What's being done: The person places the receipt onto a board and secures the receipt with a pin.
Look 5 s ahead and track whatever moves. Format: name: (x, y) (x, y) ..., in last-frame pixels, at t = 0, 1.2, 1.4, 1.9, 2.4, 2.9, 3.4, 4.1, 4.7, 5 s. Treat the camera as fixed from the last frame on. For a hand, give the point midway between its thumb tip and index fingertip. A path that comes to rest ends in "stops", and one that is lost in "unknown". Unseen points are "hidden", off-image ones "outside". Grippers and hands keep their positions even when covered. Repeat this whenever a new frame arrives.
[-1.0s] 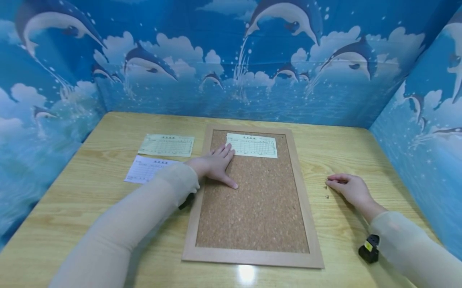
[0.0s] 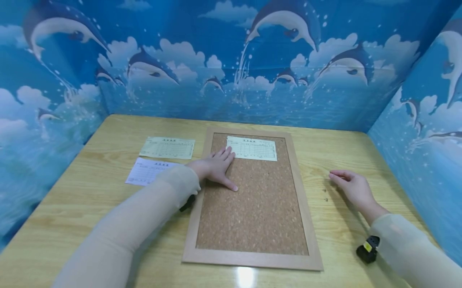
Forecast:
small metal thumbtack: (330, 174) (302, 159) (296, 157) (286, 154) (280, 152) (276, 150) (273, 147) (267, 143) (262, 140) (260, 139)
right hand: (331, 173) (302, 158) (295, 155) (284, 153) (279, 150) (275, 150) (272, 147) (265, 143) (260, 138) (259, 137)

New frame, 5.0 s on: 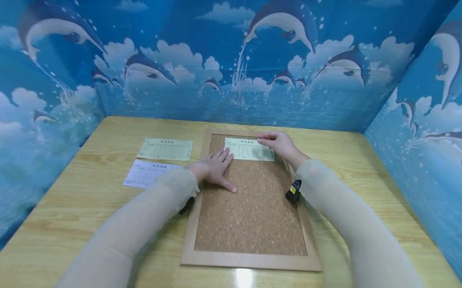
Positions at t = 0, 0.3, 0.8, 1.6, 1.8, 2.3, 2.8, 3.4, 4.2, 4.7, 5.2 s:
small metal thumbtack: (258, 140) (257, 139) (253, 139) (251, 139) stops
right hand: (257, 138) (255, 138) (252, 139) (249, 138) stops

